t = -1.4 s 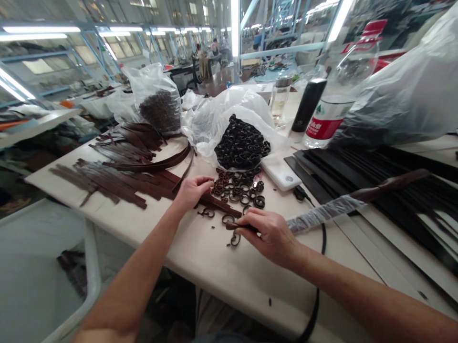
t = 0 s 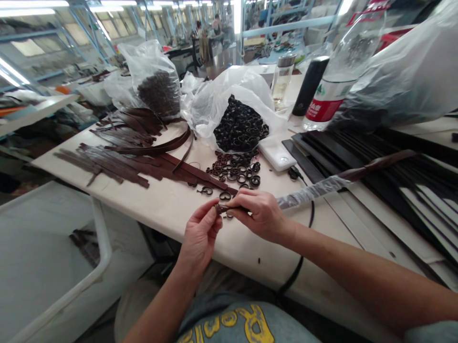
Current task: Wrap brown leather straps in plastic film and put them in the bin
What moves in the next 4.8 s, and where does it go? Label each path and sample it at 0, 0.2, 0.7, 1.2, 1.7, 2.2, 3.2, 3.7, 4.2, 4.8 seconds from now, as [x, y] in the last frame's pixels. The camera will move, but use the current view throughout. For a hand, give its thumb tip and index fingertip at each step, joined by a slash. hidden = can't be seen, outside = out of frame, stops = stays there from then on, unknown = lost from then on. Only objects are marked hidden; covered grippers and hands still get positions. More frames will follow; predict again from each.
brown leather strap wrapped in plastic film: [324, 188] [321, 189] [316, 195] [312, 202] [312, 217] [296, 223] [212, 202] [157, 226] [3, 276] hidden
small brown leather loop: [218, 208] [216, 211] [211, 210] [213, 210] [222, 214] [211, 214] hidden hidden hidden hidden
left hand: [216, 208]/[214, 199] [220, 218]/[217, 204] [207, 212]/[208, 206] [212, 212]/[213, 206] [223, 219]/[222, 215] [210, 215]/[208, 210] [174, 195]/[180, 189] [121, 214]/[125, 190] outside [167, 200]/[160, 186]
right hand: [229, 208]/[228, 208] [226, 212]/[226, 212] [224, 217]/[222, 209] [222, 219]/[221, 207] [221, 221]/[228, 222] [221, 222]/[231, 224] [235, 215]/[237, 215] [235, 215]/[232, 207] [231, 208]/[233, 205] [239, 195]/[236, 196]

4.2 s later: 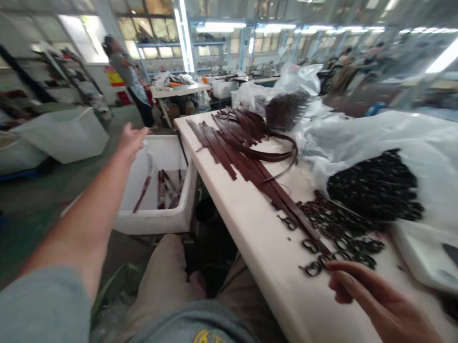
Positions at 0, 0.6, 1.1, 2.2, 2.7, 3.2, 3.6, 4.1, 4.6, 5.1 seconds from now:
brown leather strap: hidden [274, 183] [266, 171] [302, 195] [410, 265] [425, 304] outside outside outside outside
left hand: [149, 125]/[132, 125] [253, 206]/[254, 190] [291, 243]/[291, 226] [309, 203]/[312, 203] [319, 208]/[313, 210] [349, 257]/[359, 267] [346, 259]/[341, 265] [338, 247]/[330, 255] [343, 255]/[338, 266] [344, 264]/[344, 256]
right hand: [333, 273]/[326, 267] [351, 267]/[339, 262] [309, 227]/[309, 219] outside unknown

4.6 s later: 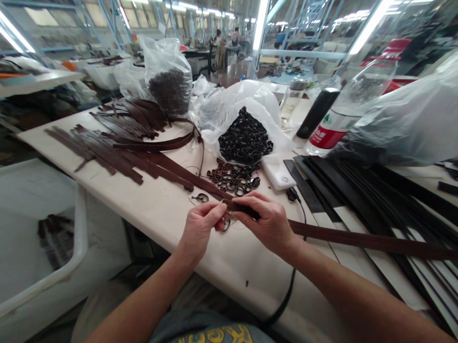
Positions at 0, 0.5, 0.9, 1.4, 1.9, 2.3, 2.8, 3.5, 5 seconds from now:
brown leather strap: [322, 233] [326, 230] [320, 226] [320, 223] [322, 221] [329, 228] [340, 238] [339, 249] [320, 252]
small brown leather loop: hidden hidden hidden hidden [212, 171] [230, 196] [233, 205] [222, 204] [211, 200]
left hand: [225, 206]/[226, 216] [229, 212]/[230, 205] [227, 211]/[233, 209] [215, 181]/[217, 182] [210, 174]/[213, 171] [230, 203]/[227, 193] [234, 211]/[231, 198] [221, 206]/[218, 199] [208, 199]/[206, 191]
right hand: [232, 213]/[232, 203] [236, 211]/[234, 214] [234, 213]/[235, 214] [239, 207]/[240, 211] [247, 198]/[247, 199] [241, 203]/[243, 207] [238, 210]/[240, 214] [234, 215]/[233, 212] [231, 218]/[230, 211]

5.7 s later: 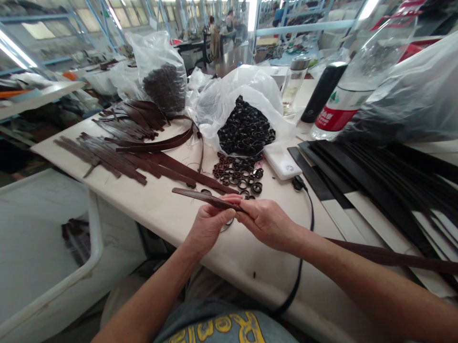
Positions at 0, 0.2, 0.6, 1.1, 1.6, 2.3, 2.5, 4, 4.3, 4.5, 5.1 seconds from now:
brown leather strap: [326, 242] [325, 241] [329, 231] [330, 244] [288, 229] [293, 225] [296, 224] hidden hidden hidden [276, 192]
left hand: [235, 212]/[237, 202] [236, 212]/[239, 200] [201, 191]/[203, 189] [234, 201]/[233, 209] [196, 164]/[197, 166] unknown
right hand: [233, 212]/[232, 213] [233, 210]/[236, 212] [237, 205]/[247, 208] [235, 207]/[236, 206] [240, 199]/[246, 209] [249, 180]/[249, 194] [243, 195]/[248, 204] unknown

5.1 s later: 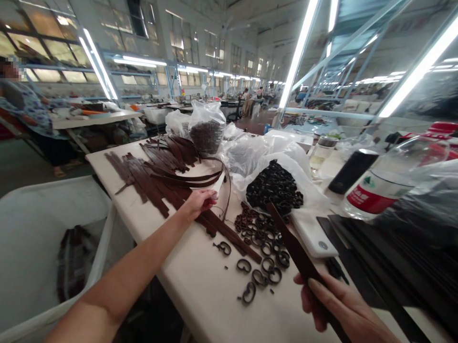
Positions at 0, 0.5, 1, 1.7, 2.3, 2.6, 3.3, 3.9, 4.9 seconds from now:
brown leather strap: [315, 281] outside outside outside [284, 334] outside outside outside outside
clear plastic film sleeve: [218, 191] [231, 264] [248, 275] [214, 261] [219, 246] [212, 223] [218, 212] [220, 214] [222, 244]
left hand: [216, 191]/[217, 196] [227, 303]/[235, 313] [189, 270]/[186, 242] [189, 255]/[191, 250] [221, 280]/[222, 283] [219, 251]/[217, 251] [221, 226]/[222, 232] [225, 227]/[226, 233] [216, 242]/[228, 240]
right hand: [305, 277]/[296, 282] [241, 274]/[245, 298] [249, 277]/[261, 286] [212, 258]/[221, 261] [219, 245]/[225, 251] [239, 262]/[239, 280] [251, 334]/outside [252, 332]/outside [240, 309]/[242, 331]

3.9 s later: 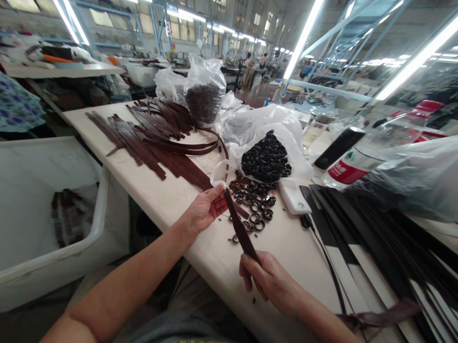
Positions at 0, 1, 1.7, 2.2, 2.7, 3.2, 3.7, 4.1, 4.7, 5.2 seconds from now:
brown leather strap: [290, 303] [254, 262] [117, 290] [92, 297] [95, 285] [131, 303] [165, 308] [163, 298] [162, 265] [179, 299]
clear plastic film sleeve: [220, 173] [223, 194] [75, 235] [37, 249] [51, 247] [122, 268] [157, 285] [164, 290] hidden hidden
left hand: [224, 185]/[224, 190] [219, 189]/[228, 191] [87, 272]/[115, 255] outside/[21, 241] [7, 261]/[49, 237] [59, 257]/[95, 238] [103, 241]/[113, 236] [116, 250]/[128, 250] [160, 254]/[162, 274] [156, 289]/[162, 309]
right hand: [241, 257]/[242, 278] [235, 239]/[234, 256] [96, 288]/[118, 301] [58, 279]/[81, 293] [81, 272]/[101, 283] [121, 289]/[138, 310] [166, 306]/[180, 329] [158, 291]/[173, 309] unknown

